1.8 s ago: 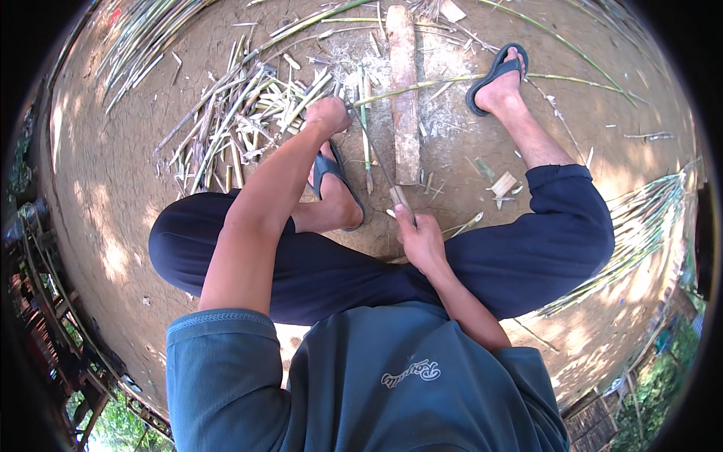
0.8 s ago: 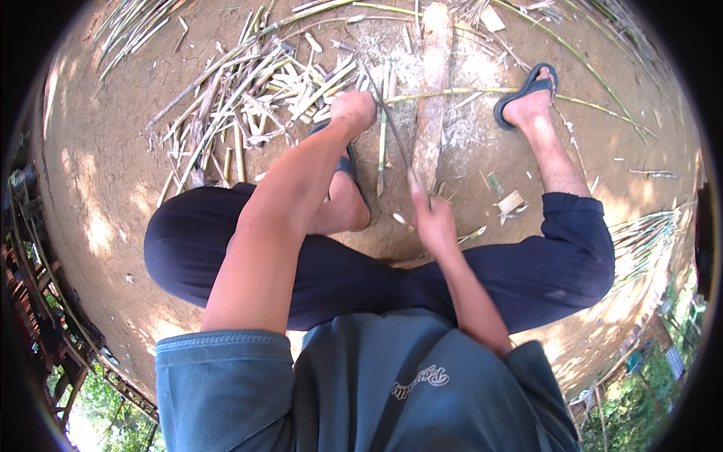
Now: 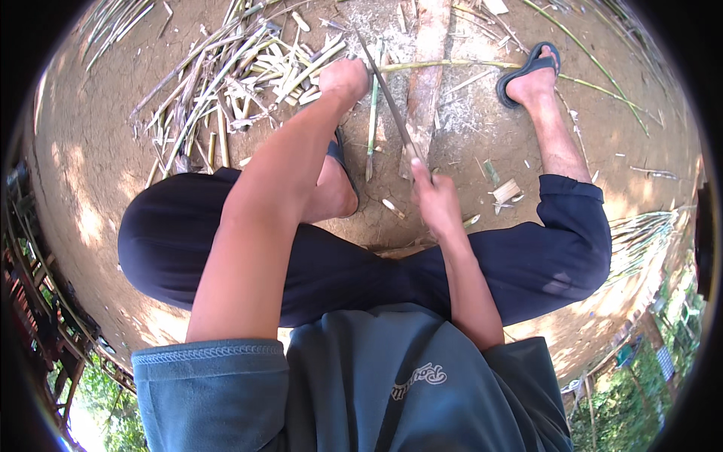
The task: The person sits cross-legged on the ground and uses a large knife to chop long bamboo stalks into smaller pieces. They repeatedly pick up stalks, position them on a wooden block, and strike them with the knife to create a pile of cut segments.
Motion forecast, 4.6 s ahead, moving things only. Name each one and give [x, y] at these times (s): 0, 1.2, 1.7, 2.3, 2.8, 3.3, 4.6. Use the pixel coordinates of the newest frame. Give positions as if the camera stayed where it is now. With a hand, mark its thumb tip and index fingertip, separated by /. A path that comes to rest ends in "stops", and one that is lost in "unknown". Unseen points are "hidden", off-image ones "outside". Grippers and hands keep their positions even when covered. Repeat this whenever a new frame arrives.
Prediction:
large knife with wooden handle: [392, 107] [407, 147] [396, 118] [393, 116] [392, 135] [409, 110] [600, 341]
thin yellow-green bamboo stalk: [480, 63] [485, 61] [488, 64] [484, 63] [486, 61] [500, 66] hidden
left hand: [357, 76]/[353, 76] [356, 82]/[353, 83] [360, 87]/[355, 87] [357, 82]/[348, 81] [354, 86]/[347, 85] [364, 88]/[348, 57] [495, 72]/[481, 68]
right hand: [417, 170]/[424, 204] [419, 178]/[420, 206] [406, 154]/[410, 182] [399, 144]/[403, 172] [406, 179]/[406, 198] [428, 201]/[432, 217] [585, 330]/[575, 341]

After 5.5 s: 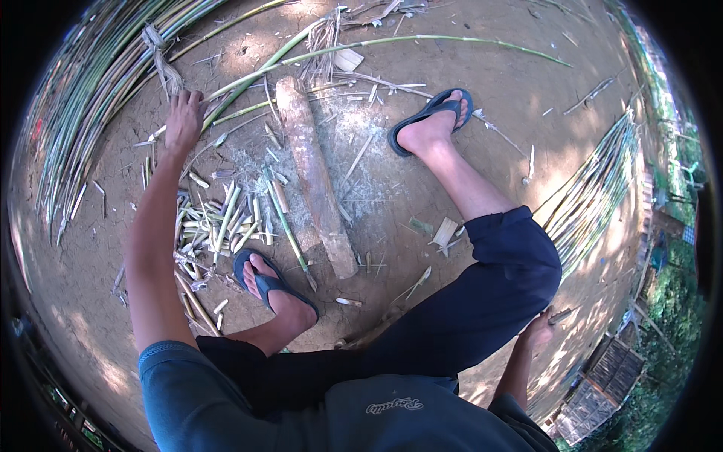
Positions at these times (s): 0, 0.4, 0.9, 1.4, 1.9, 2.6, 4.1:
large knife with wooden handle: [561, 315] [627, 293] [436, 278] [304, 257] [314, 264] [314, 257] [319, 245]
pale bamboo stalk with green tip: [345, 46] [387, 109] [391, 119] [376, 122] [377, 124] [366, 134] [366, 128]
left hand: [208, 106]/[200, 101] [275, 183]/[264, 177] [286, 205]/[281, 198] [276, 212]/[264, 209] [273, 215]/[266, 211] [278, 210]/[271, 214] [283, 210]/[273, 213]
right hand: [551, 303]/[544, 314] [570, 311]/[575, 300] [440, 351]/[436, 355] [349, 292]/[363, 313] [354, 300]/[371, 322] [357, 297]/[375, 319] [363, 287]/[380, 309]

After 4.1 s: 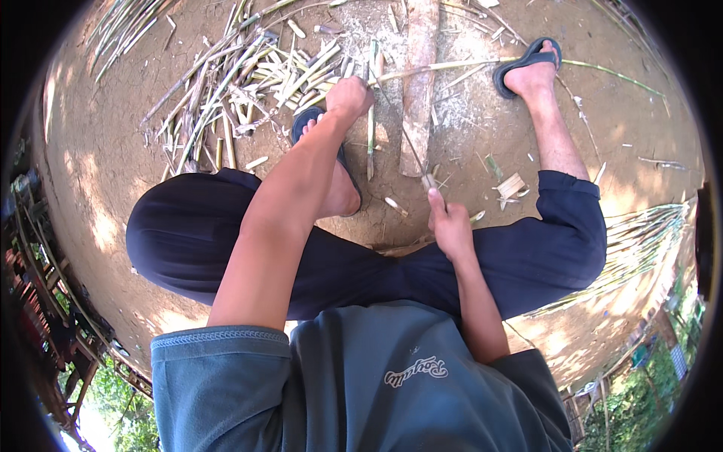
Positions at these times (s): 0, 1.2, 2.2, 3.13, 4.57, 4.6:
large knife with wooden handle: [402, 130] [388, 98] [408, 149] [399, 122] [388, 119] [387, 119]
pale bamboo stalk with green tip: [474, 62] [476, 64] [478, 61] [482, 59] [478, 47] [476, 46]
left hand: [369, 92]/[356, 93] [367, 84]/[363, 83] [358, 81]/[357, 85] [364, 81]/[363, 98] stops
right hand: [430, 191]/[435, 222] [417, 140]/[426, 176] [432, 188]/[435, 210] [425, 169]/[440, 204] [417, 172]/[430, 204] [418, 172]/[429, 204]

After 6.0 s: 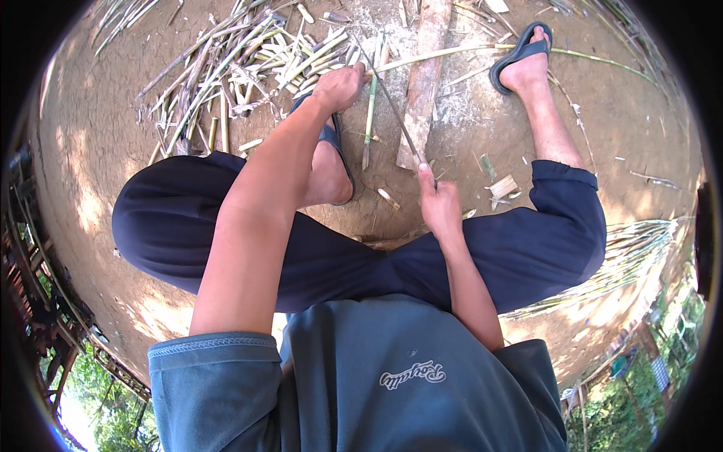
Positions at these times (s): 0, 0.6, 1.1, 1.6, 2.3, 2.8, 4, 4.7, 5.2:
large knife with wooden handle: [394, 111] [386, 97] [386, 95] [391, 101] [418, 157] [561, 133] [615, 327] [670, 294] [673, 278]
pale bamboo stalk with green tip: [480, 46] [476, 47] [477, 46] [481, 45] [481, 44] [552, 57] hidden hidden hidden
left hand: [368, 79]/[355, 76] [367, 79]/[354, 78] [366, 80]/[353, 78] [368, 84]/[354, 81] [352, 85]/[336, 69] [449, 70]/[428, 68] [507, 138]/[487, 145] outside outside
right hand: [421, 165]/[428, 201] [412, 150]/[422, 184] [411, 143]/[420, 179] [409, 141]/[419, 174] [424, 190]/[437, 220] [518, 171]/[512, 186] [587, 325]/[580, 334] [649, 268]/[646, 275] [653, 253]/[651, 259]

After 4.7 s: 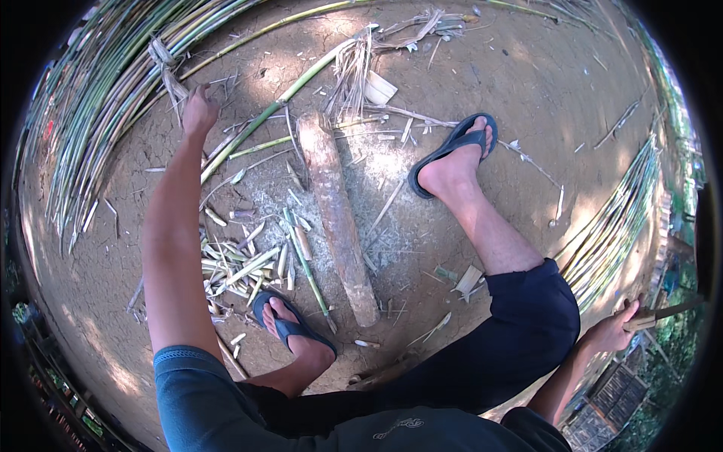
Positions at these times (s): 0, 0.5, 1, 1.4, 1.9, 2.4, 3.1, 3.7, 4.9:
large knife with wooden handle: [667, 312] [664, 305] [652, 336] [625, 316] [626, 306] [661, 290] [574, 350] [335, 329] [331, 312]
long curved yellowish bamboo stalk: [328, 8] [341, 38] [427, 129] [509, 158] [433, 118] [390, 108] [435, 178] [394, 219] [380, 194]
left hand: [211, 96]/[205, 83] [268, 64]/[257, 64] [592, 215]/[572, 195] [519, 163]/[508, 101] [204, 197]/[181, 170] [208, 141]/[202, 131] [326, 246]/[312, 233] [299, 266]/[286, 264] [299, 263]/[296, 259]
right hand: [636, 301]/[637, 301] [635, 293]/[637, 289] [622, 316]/[624, 310] [607, 312]/[609, 304] [609, 304]/[613, 296] [622, 298]/[627, 292] [521, 382]/[530, 367] [373, 361]/[390, 368] [357, 340]/[378, 350]

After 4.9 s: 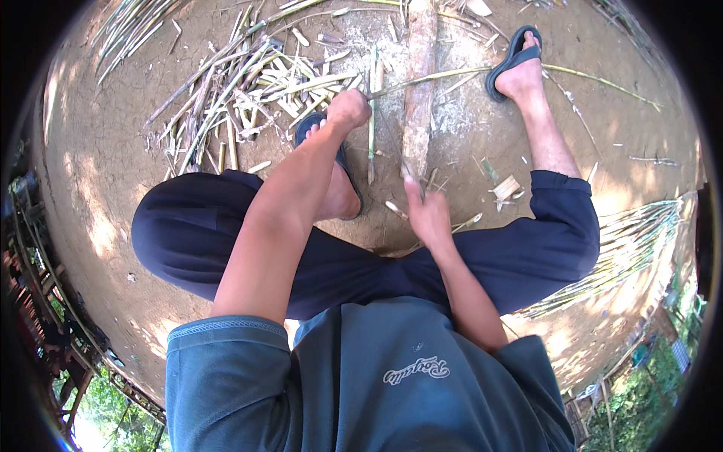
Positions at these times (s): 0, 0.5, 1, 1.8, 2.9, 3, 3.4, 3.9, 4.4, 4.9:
large knife with wooden handle: [390, 141] [387, 104] [384, 97] [402, 116] [405, 123] [409, 123] [404, 124] [408, 124] [398, 109] [382, 86]
long curved yellowish bamboo stalk: [463, 70] [464, 64] [456, 61] [451, 53] [455, 59] [456, 58] [463, 61] [464, 54] stops
left hand: [363, 106]/[358, 105] [367, 97]/[362, 98] [364, 87]/[357, 93] [364, 78]/[357, 83] [367, 92]/[363, 92] [369, 92]/[365, 93] [366, 95]/[361, 94] [368, 84]/[359, 88] [371, 85]/[359, 88] [374, 88]/[364, 91]
right hand: [409, 176]/[418, 206] [410, 154]/[424, 186] [413, 149]/[425, 183] [437, 183]/[447, 219] [430, 167]/[440, 198] [434, 169]/[442, 200] [436, 176]/[443, 208] [438, 175]/[444, 193] [421, 150]/[430, 176] [413, 134]/[426, 166]

